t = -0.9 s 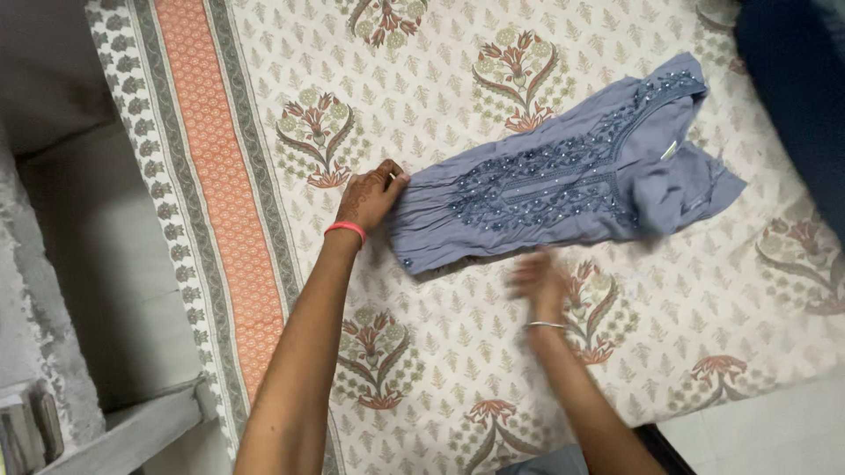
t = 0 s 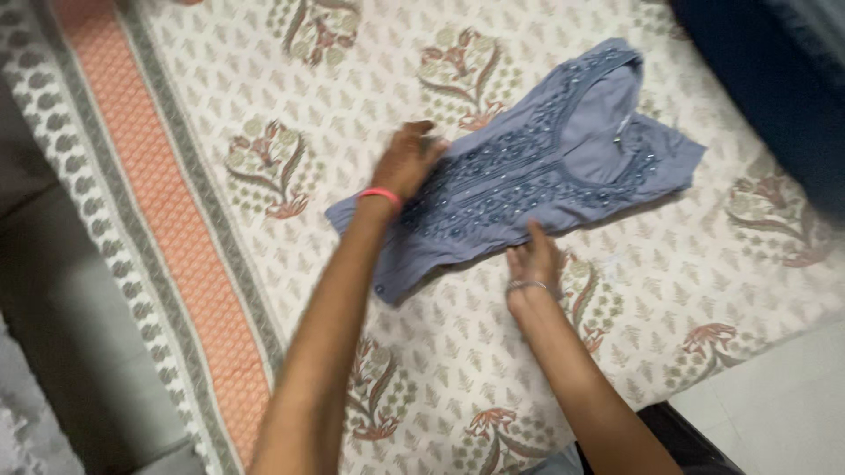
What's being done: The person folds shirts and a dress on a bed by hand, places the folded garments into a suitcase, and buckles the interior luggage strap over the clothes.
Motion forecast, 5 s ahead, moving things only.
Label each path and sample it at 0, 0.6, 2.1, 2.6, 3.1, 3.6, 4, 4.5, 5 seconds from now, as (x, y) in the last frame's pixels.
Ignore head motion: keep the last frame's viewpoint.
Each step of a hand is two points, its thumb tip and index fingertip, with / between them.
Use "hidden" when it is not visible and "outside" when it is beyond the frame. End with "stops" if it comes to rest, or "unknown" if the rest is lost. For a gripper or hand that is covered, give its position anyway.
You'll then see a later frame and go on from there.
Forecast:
lavender embroidered dress: (522, 178) (562, 56) (543, 162) (563, 168) outside outside outside outside outside
dark blue suitcase: (779, 86) (779, 86) (779, 86) (779, 86) (779, 86) (779, 86) (779, 86) (779, 86) outside
left hand: (443, 147)/(426, 129) outside (454, 138)/(450, 144) (504, 153)/(501, 166) (616, 5)/(609, 13) outside outside outside outside
right hand: (530, 221)/(530, 228) (631, 11)/(615, 15) (580, 105)/(599, 93) (604, 141)/(582, 149) outside outside outside outside outside

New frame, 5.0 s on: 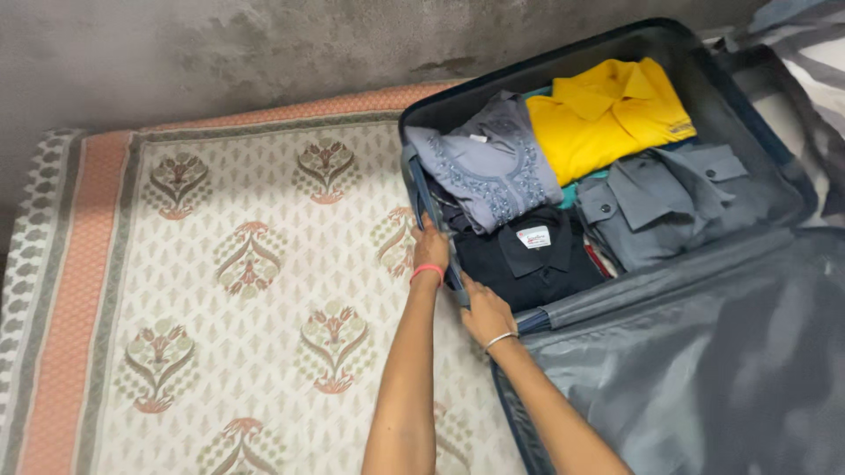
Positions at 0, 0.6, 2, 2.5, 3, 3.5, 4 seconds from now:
dark blue suitcase: (640, 277) (595, 336) (621, 367) stops
gray luggage strap with buckle: hidden hidden (471, 388) (475, 348) (474, 305) (475, 346) (490, 371)
gray luggage strap with buckle: hidden hidden hidden hidden (587, 193) (538, 234) (544, 245)
left hand: (441, 235)/(422, 211) (401, 369)/(363, 351) (464, 390)/(449, 371) (471, 334)/(481, 321) (490, 296)/(494, 298) (485, 339)/(479, 325) (491, 359)/(493, 373)
right hand: (466, 312)/(465, 272) (460, 448)/(436, 400) (513, 375)/(508, 398) (594, 250)/(584, 255) (588, 187)/(590, 188) (546, 262)/(526, 234) (543, 248)/(550, 232)

